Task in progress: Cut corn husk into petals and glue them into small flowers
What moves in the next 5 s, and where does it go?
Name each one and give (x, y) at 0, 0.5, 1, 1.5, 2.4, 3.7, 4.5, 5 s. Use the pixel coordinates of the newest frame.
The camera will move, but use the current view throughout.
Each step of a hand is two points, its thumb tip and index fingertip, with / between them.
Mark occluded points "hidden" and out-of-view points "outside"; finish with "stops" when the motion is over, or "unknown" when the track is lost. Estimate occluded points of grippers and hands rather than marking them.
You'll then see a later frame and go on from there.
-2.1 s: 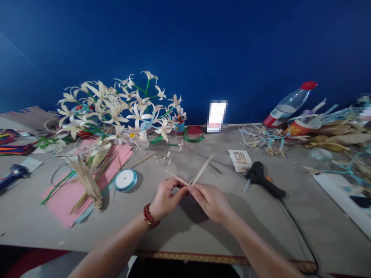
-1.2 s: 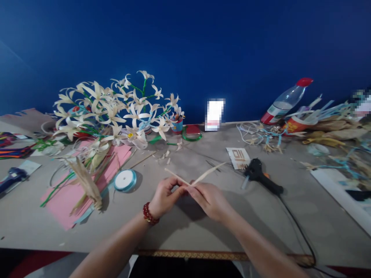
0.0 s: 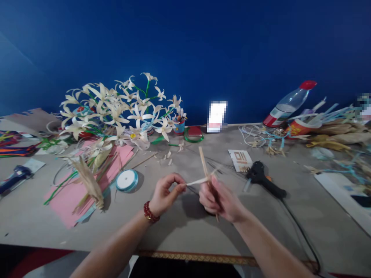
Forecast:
pale corn husk strip: (203, 180) (188, 181) (202, 177) (195, 174) (198, 175) (193, 185) (183, 189) (179, 187)
thin wooden stick: (209, 184) (192, 191) (236, 180) (195, 184) (191, 189) (213, 181) (216, 180) (197, 177)
left hand: (185, 185)/(184, 188) (186, 192)/(186, 193) (184, 182)/(182, 186) (186, 188)/(186, 189) (188, 190)/(188, 191) (187, 188)/(185, 190) (174, 180)/(171, 182) (184, 184)/(184, 184)
right hand: (208, 180)/(211, 202) (192, 188)/(200, 206) (236, 171)/(231, 196) (189, 189)/(193, 197) (189, 190)/(189, 200) (201, 182)/(195, 179) (213, 177)/(213, 177) (202, 179)/(201, 182)

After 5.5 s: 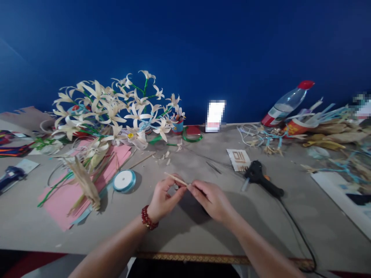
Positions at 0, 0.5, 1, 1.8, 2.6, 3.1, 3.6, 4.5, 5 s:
pale corn husk strip: (185, 188) (175, 189) (179, 185) (176, 187) (171, 183) (170, 185) (171, 184) (171, 205) (175, 229)
thin wooden stick: (190, 187) (222, 187) (213, 182) stops
black-handled scissors: (200, 201) (200, 201) (200, 201) (198, 191) (179, 194) (180, 193) (180, 193) (198, 239) (205, 262)
left hand: (187, 187)/(187, 189) (184, 183)/(183, 185) (181, 181)/(179, 181) (178, 176)/(176, 180) (170, 174)/(170, 179) (171, 175)/(173, 181) (171, 174)/(172, 179) (174, 213)/(168, 207) (178, 237)/(175, 229)
right hand: (189, 187)/(196, 198) (214, 179)/(215, 197) (186, 195)/(185, 188) (213, 197)/(214, 196) (181, 204)/(185, 200) (178, 203)/(187, 201) (179, 201)/(189, 201) (219, 252)/(214, 234) outside/(224, 250)

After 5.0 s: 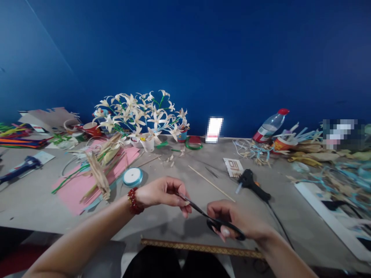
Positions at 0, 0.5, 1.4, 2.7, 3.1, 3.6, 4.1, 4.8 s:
pale corn husk strip: (184, 201) (186, 204) (187, 188) (186, 189) (194, 188) (198, 192) (185, 176) (191, 182)
black-handled scissors: (206, 216) (209, 221) (201, 208) (204, 196) (215, 179) (216, 169) (198, 214) (197, 211)
left hand: (187, 205)/(183, 202) (189, 209)/(185, 206) (188, 190)/(185, 190) (184, 179)/(181, 180) (186, 183)/(183, 183) (194, 202)/(190, 202) (185, 191)/(184, 193) (191, 199)/(189, 201)
right hand: (219, 236)/(219, 226) (218, 243)/(224, 226) (206, 224)/(206, 217) (200, 203)/(210, 207) (203, 191)/(206, 183) (203, 176)/(208, 174) (196, 224)/(200, 223) (196, 219)/(198, 221)

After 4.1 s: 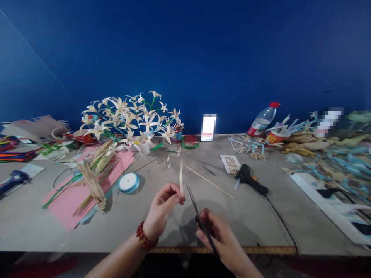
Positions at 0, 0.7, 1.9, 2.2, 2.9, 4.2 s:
pale corn husk strip: (181, 178) (187, 184) (188, 183) (190, 181) (195, 194) (184, 187)
black-handled scissors: (198, 216) (196, 214) (197, 214) (198, 210) (207, 179) (200, 209)
left hand: (182, 194)/(181, 196) (189, 203)/(186, 205) (190, 202)/(186, 204) (192, 199)/(188, 201) (196, 200)/(190, 202) (186, 187)/(185, 190)
right hand: (196, 227)/(200, 225) (195, 223)/(198, 223) (196, 221)/(200, 224) (198, 217)/(201, 221) (196, 193)/(200, 188) (201, 221)/(203, 219)

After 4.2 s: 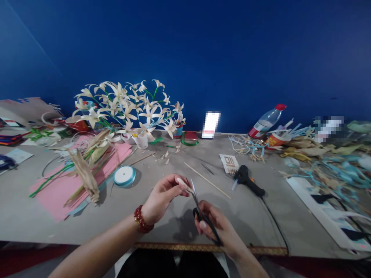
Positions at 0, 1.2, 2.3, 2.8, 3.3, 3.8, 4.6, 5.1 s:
pale corn husk strip: (184, 185) (186, 186) (190, 194) (189, 193) (189, 193) (192, 205) (191, 196) (192, 191)
black-handled scissors: (198, 208) (200, 208) (205, 211) (204, 210) (204, 210) (210, 190) (199, 192) (199, 193)
left hand: (186, 185)/(185, 188) (188, 187)/(187, 189) (194, 199)/(192, 202) (194, 199)/(191, 201) (193, 198)/(191, 201) (192, 203)/(191, 206) (186, 201)/(188, 202) (185, 201)/(187, 202)
right hand: (199, 221)/(201, 218) (198, 220)/(206, 219) (201, 229)/(213, 218) (201, 227)/(213, 219) (200, 225)/(212, 218) (199, 203)/(206, 197) (189, 200)/(197, 191) (193, 199)/(196, 188)

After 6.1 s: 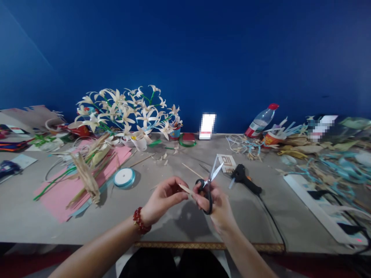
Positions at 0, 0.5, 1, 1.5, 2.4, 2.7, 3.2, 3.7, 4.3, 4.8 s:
pale corn husk strip: (186, 189) (180, 185) (181, 186) (181, 187) (183, 188) (183, 192) (184, 195) stops
black-handled scissors: (209, 183) (197, 205) (196, 207) (196, 208) (197, 208) (198, 211) (199, 212) stops
left hand: (188, 193)/(187, 189) (186, 189)/(183, 190) (186, 189)/(181, 191) (186, 190)/(181, 191) (186, 190)/(183, 192) (189, 198)/(186, 200) (189, 202)/(188, 202) (190, 203)/(188, 204) stops
right hand: (192, 193)/(199, 188) (196, 217)/(199, 215) (195, 222)/(200, 218) (194, 220)/(201, 219) (194, 221)/(205, 219) (196, 225)/(206, 219) (198, 229)/(209, 220) (197, 231)/(209, 222) (193, 230)/(208, 222) (193, 232)/(208, 223)

